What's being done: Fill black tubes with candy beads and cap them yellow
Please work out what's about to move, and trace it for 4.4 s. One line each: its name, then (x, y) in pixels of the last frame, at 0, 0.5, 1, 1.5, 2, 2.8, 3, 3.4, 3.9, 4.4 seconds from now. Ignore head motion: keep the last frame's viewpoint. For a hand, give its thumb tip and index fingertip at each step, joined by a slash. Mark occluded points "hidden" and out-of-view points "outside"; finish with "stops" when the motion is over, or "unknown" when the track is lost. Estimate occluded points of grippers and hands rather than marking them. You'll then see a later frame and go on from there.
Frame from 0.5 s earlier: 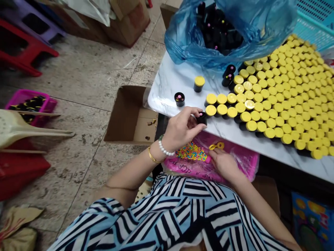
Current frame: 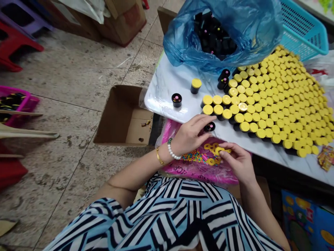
black tube: (209, 128) (211, 133) (209, 133) (208, 134) (209, 133) (209, 115) stops
black tube: (177, 100) (177, 100) (177, 100) (177, 100) (177, 100) (177, 100) (177, 100) (180, 103) (193, 118) (207, 133)
yellow cap: (223, 151) (215, 133) (212, 132) (211, 134) (211, 132) (212, 112) stops
yellow cap: hidden hidden hidden hidden hidden hidden hidden hidden (207, 151) (221, 147)
left hand: (213, 132)/(221, 119) (217, 137)/(219, 128) (217, 137)/(219, 128) (219, 139)/(220, 127) (217, 140)/(220, 129) (212, 124)/(210, 110) (201, 126)/(199, 113) (193, 109)/(189, 99) (202, 123)/(199, 114) (214, 139)/(213, 129)
right hand: (224, 153)/(223, 147) (220, 133)/(221, 126) (218, 129)/(221, 130) (222, 134)/(222, 132) (215, 130)/(222, 131) (242, 113)/(240, 113) (242, 96)/(241, 93) (217, 157)/(215, 155) (211, 150)/(212, 150) (227, 149)/(228, 143)

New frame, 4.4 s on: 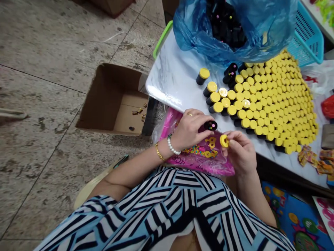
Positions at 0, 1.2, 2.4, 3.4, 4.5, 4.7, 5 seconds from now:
black tube: (210, 126) (218, 125) (218, 125) (218, 125) (220, 123) (218, 126) (181, 97)
yellow cap: (224, 141) (222, 124) (221, 123) (221, 123) (224, 123) (221, 126) (185, 94)
left hand: (218, 132)/(218, 122) (222, 128)/(225, 119) (228, 123)/(232, 119) (226, 127)/(231, 118) (226, 133)/(230, 122) (224, 134)/(227, 123) (197, 105)/(194, 95)
right hand: (231, 142)/(231, 137) (226, 122)/(229, 120) (227, 122)/(230, 123) (226, 122)/(231, 122) (227, 125)/(232, 124) (228, 126)/(230, 125) (230, 137)/(229, 135)

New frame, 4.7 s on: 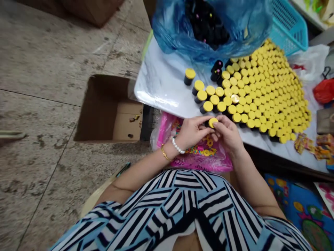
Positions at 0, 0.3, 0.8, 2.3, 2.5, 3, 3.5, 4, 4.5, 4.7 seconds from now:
black tube: (210, 123) (170, 99) (191, 77) (193, 91) stops
black tube: (216, 75) (216, 75) (216, 75) (174, 99) (176, 100) (196, 142) (195, 145) (197, 148) (197, 147) (207, 148)
yellow cap: (213, 123) (173, 96) (192, 72) (195, 86) stops
left hand: (217, 130)/(219, 119) (186, 106)/(182, 95) (211, 70)/(211, 66) (183, 104)/(185, 92) (185, 105)/(184, 92) (201, 144)/(198, 136) (177, 142)/(167, 127) (176, 143)/(170, 130) (182, 146)/(184, 140) (185, 150)/(187, 143)
right hand: (218, 123)/(221, 122) (222, 134)/(222, 131) (226, 133)/(224, 133) (221, 136)/(220, 135) (220, 136)/(220, 134) (202, 148)/(201, 132) (199, 151)/(198, 141) (200, 152)/(200, 142) (202, 151)/(201, 143) (208, 153)/(208, 143)

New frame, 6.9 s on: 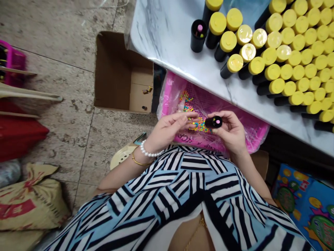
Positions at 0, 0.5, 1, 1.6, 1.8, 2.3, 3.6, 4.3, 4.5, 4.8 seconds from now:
black tube: (214, 123) (197, 119) (211, 100) (228, 90) (238, 97) (238, 97) (238, 97) (236, 99) (238, 96) (249, 84)
yellow cap: hidden hidden hidden (221, 128) (250, 115) (245, 95) (245, 95) (240, 96) (245, 94) (258, 78)
left hand: (196, 120)/(203, 116) (205, 127)/(206, 114) (213, 108)/(224, 92) (236, 99)/(240, 84) (244, 104)/(247, 92) (244, 101)/(247, 91) (250, 106)/(256, 91) (248, 104)/(247, 91) (242, 107)/(243, 88) (241, 100)/(245, 93)
right hand: (216, 133)/(220, 120) (222, 127)/(222, 115) (214, 131)/(213, 122) (225, 131)/(225, 129) (254, 118)/(254, 105) (256, 93)/(255, 87) (267, 99)/(257, 95) (258, 88)/(252, 95) (251, 103)/(258, 100) (251, 97)/(254, 103)

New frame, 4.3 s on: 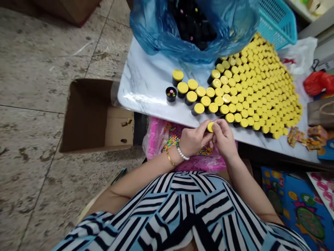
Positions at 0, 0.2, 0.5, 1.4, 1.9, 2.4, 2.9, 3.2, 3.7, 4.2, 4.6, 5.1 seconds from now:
black tube: (209, 129) (210, 126) (215, 117) (216, 113) stops
black tube: (171, 94) (171, 94) (171, 94) (185, 112) (198, 125) (206, 126) (206, 126) (208, 125) (205, 125) stops
yellow cap: (211, 127) (213, 125) (219, 114) (220, 111) stops
yellow cap: hidden hidden hidden (200, 141) (204, 145) (209, 125) (210, 125) (210, 123) (209, 125) (209, 123) (209, 123) (207, 121)
left hand: (218, 131)/(215, 122) (214, 133)/(212, 121) (213, 129)/(214, 123) (194, 118)/(188, 108) (204, 130)/(203, 121) (211, 129)/(211, 122) (209, 121)/(212, 124) (215, 120)/(215, 127) (214, 129)/(215, 116) (212, 129)/(216, 118) (213, 130)/(217, 118) (211, 129)/(212, 123)
right hand: (219, 122)/(218, 125) (218, 132)/(223, 128) (218, 127)/(221, 130) (205, 144)/(207, 138) (210, 144)/(208, 141) (216, 123)/(219, 125) (214, 121)/(218, 124) (215, 121)/(218, 124) (214, 121)/(218, 122) (224, 121)/(220, 119) (211, 120)/(216, 121) (211, 124)/(216, 125)

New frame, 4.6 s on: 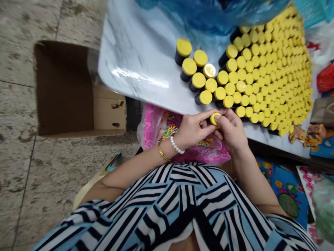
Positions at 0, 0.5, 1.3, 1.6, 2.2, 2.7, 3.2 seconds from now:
black tube: (211, 120) (208, 118) (209, 109) (211, 104) stops
yellow cap: (216, 119) (213, 116) (215, 108) (217, 102) stops
pink basket of candy beads: (185, 136) (185, 136) (185, 136) (185, 136) (195, 137) (203, 130) (250, 160)
left hand: (219, 127)/(224, 113) (216, 126)/(218, 118) (218, 129)/(215, 120) (217, 135)/(216, 119) (173, 155)/(169, 149) (190, 147)/(187, 139) (183, 149)/(182, 136)
right hand: (219, 116)/(224, 117) (220, 121)/(223, 121) (247, 152)/(249, 146) (228, 157)/(231, 149) (224, 172)/(226, 162) (232, 164)/(234, 157) (257, 189)/(259, 185)

